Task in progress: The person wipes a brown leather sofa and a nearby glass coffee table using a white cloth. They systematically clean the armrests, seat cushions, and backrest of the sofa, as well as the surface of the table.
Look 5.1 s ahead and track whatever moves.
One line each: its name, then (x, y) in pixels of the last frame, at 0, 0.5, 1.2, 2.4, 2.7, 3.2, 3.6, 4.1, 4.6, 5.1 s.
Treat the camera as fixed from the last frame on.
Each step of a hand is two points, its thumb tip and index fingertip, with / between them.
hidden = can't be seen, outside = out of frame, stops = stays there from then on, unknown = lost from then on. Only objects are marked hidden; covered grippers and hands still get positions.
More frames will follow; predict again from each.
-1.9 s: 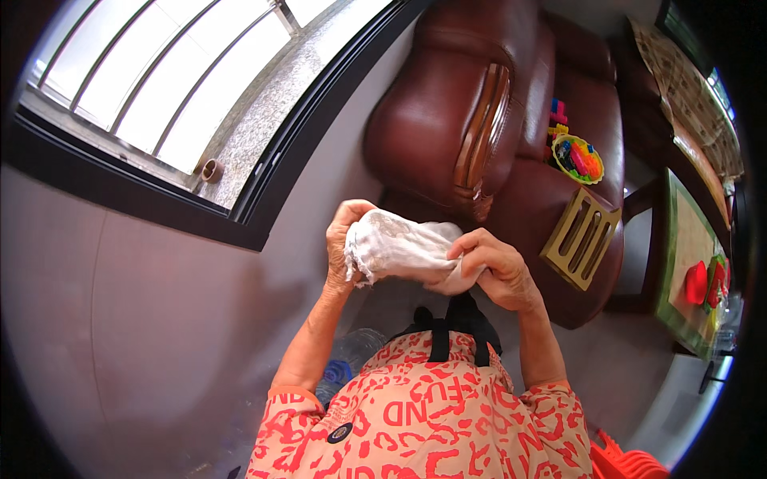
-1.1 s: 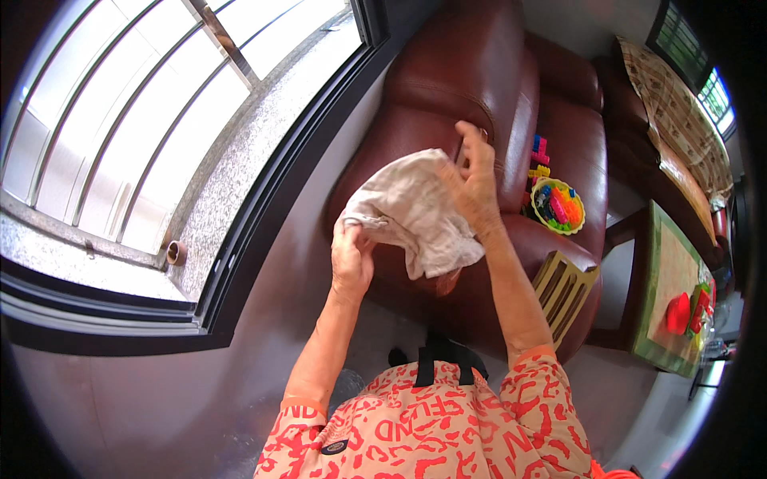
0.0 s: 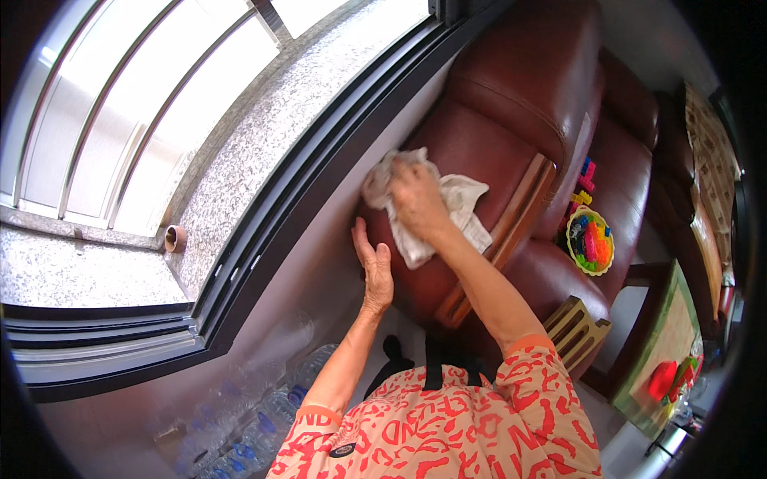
white cloth: (425, 208) (457, 251) (474, 235) (452, 280) (460, 272) (523, 197) (508, 218) (547, 141) (561, 133) (543, 164)
left hand: (384, 244)/(359, 221) (422, 255)/(390, 223) (427, 255)/(400, 217) (367, 289)/(368, 275) (396, 288)/(395, 270) (440, 256)/(436, 238) (480, 204)/(481, 179) (489, 210)/(479, 169) (490, 214)/(482, 172) (484, 210)/(478, 169)
right hand: (400, 194)/(393, 185) (460, 245)/(450, 222) (479, 232)/(490, 206) (438, 285)/(443, 270) (464, 263)/(469, 251) (547, 185)/(560, 177) (517, 228)/(533, 210) (559, 131)/(569, 114) (568, 120)/(573, 111) (547, 165)/(559, 149)

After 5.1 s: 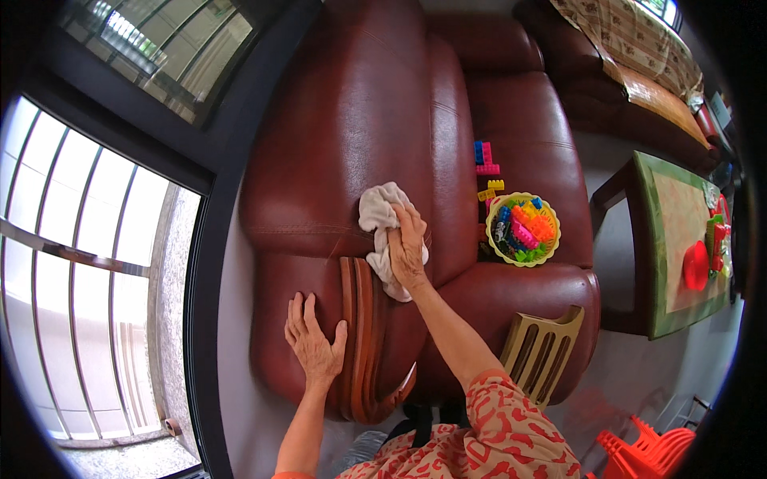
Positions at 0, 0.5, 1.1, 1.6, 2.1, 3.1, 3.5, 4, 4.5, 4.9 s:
white cloth: (386, 234) (425, 199) (385, 184) (325, 158) (304, 163) (294, 167) (306, 231) (364, 330) (392, 197) (418, 231)
right hand: (392, 229)/(393, 205) (426, 180)/(429, 176) (388, 196)/(388, 174) (331, 154)/(313, 145) (297, 163)/(284, 163) (266, 177)/(257, 181) (289, 262)/(275, 261) (348, 367)/(328, 367) (388, 200)/(395, 176) (422, 222)/(423, 208)

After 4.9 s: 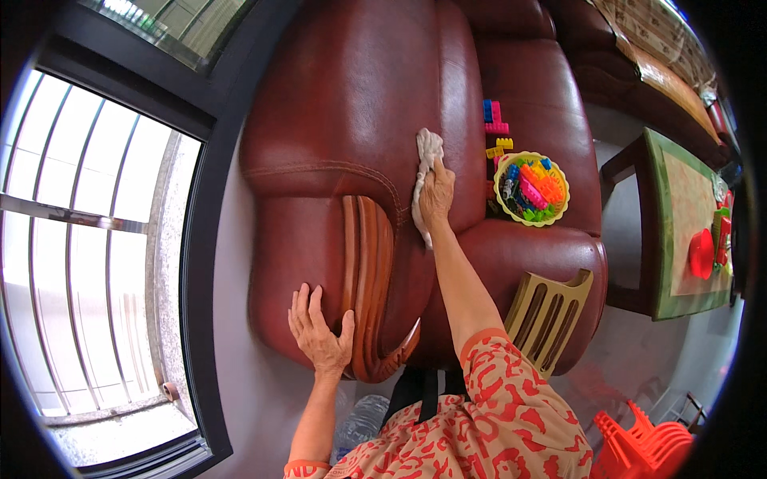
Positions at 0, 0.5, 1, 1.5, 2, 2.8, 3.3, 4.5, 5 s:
white cloth: (425, 180) (409, 238) (382, 320) (393, 280) (368, 331) (390, 254) (379, 334) (418, 280) (388, 374)
left hand: (347, 310)/(317, 288) (347, 310)/(317, 287) (345, 308)/(319, 286) (353, 348)/(316, 324) (358, 356)/(315, 328) (360, 355)/(314, 326) (364, 341)/(326, 317) (357, 347)/(340, 319) (362, 350)/(337, 327)
right hand: (430, 171)/(431, 157) (410, 248)/(415, 220) (385, 340)/(387, 313) (397, 279)/(402, 255) (375, 338)/(381, 318) (391, 259)/(397, 236) (370, 341)/(386, 321) (420, 287)/(427, 267) (400, 365)/(394, 343)

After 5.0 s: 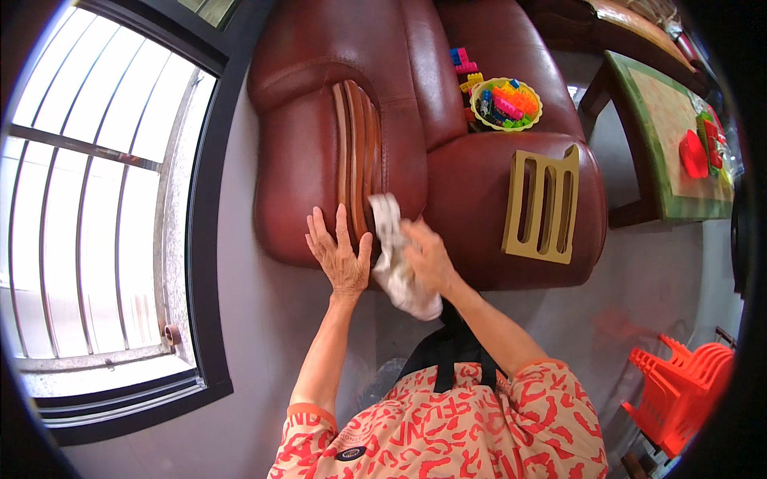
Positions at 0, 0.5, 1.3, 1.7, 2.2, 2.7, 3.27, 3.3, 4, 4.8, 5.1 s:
white cloth: (398, 261) (390, 215) (411, 255) (374, 257) (315, 238) (286, 248) (346, 246) (344, 246) (319, 264) (311, 241) (286, 240)
left hand: (367, 232)/(340, 206) (379, 247)/(337, 214) (385, 248)/(342, 212) (373, 271)/(342, 252) (337, 229)/(309, 231) (286, 242)/(272, 246) (354, 237)/(344, 239) (350, 237)/(340, 240) (324, 257)/(312, 258) (320, 240)/(310, 244) (291, 243)/(285, 249)
right hand: (408, 247)/(399, 223) (388, 235)/(397, 212) (419, 251)/(420, 255) (381, 272)/(374, 254) (333, 189)/(322, 166) (337, 191)/(324, 169) (339, 190)/(325, 168) (339, 189)/(325, 168) (340, 184)/(326, 164) (340, 192)/(325, 169) (332, 197)/(319, 174)

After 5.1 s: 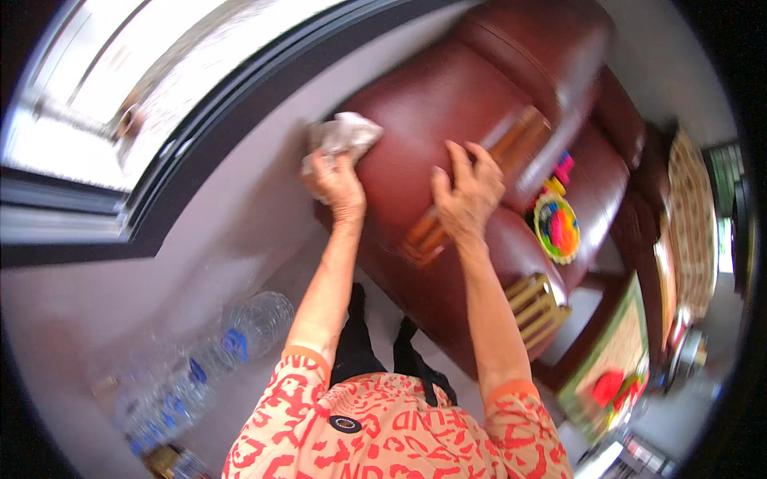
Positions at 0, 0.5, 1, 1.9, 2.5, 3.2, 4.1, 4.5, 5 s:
white cloth: (342, 144) (343, 205) (394, 252) (360, 300) (419, 298) (505, 324) (545, 317) (501, 316) (541, 308)
gold slotted plastic rack: (532, 311) (525, 322) (514, 315) (452, 110) stops
left hand: (344, 151)/(329, 149) (355, 202)/(336, 198) (398, 250)/(381, 236) (358, 298)/(356, 286) (407, 297)/(416, 296) (450, 302)/(450, 288) (479, 271)/(483, 250) (481, 273)/(483, 253) (481, 278)/(480, 256)
right hand: (441, 172)/(454, 145) (508, 325)/(530, 312) (517, 335)/(516, 337) (487, 136)/(486, 140) (402, 314)/(428, 293) (499, 319)/(528, 319) (549, 301)/(556, 296) (491, 315)/(496, 302) (543, 293)/(549, 284)

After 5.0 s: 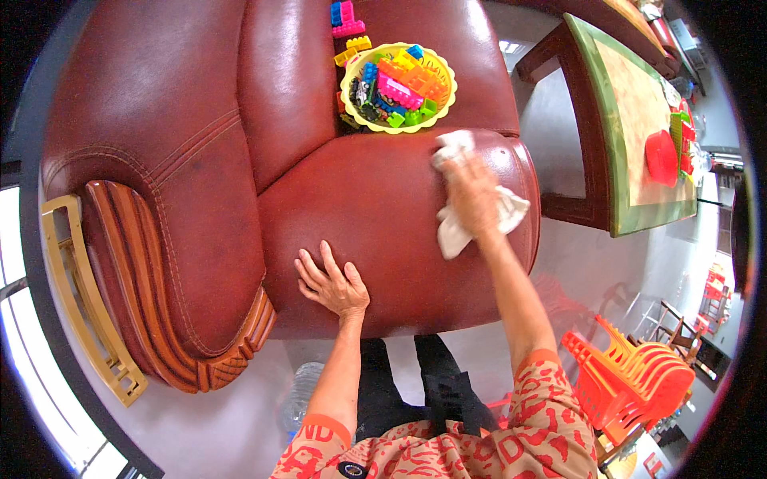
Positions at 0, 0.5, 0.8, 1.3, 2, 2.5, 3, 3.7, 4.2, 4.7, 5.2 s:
white cloth: (471, 198) (469, 196) (469, 173) (410, 279) (353, 211) (336, 180) (309, 301) (430, 273) (327, 350) (326, 257) (347, 324)
left hand: (348, 262)/(323, 244) (342, 266)/(316, 248) (347, 265)/(319, 246) (346, 264)/(319, 248) (350, 264)/(323, 249) (359, 262)/(329, 246) (292, 329)/(279, 322) (306, 322)/(274, 312) (284, 328)/(270, 312) (279, 333)/(270, 316) (305, 320)/(267, 309)
right hand: (453, 178)/(449, 160) (480, 169)/(488, 148) (462, 135)/(472, 134) (386, 305)/(371, 290) (344, 218)/(326, 194) (314, 179)/(300, 163) (294, 315)/(286, 307) (436, 278)/(438, 267) (329, 366)/(322, 362) (326, 265)/(312, 250) (348, 340)/(350, 334)

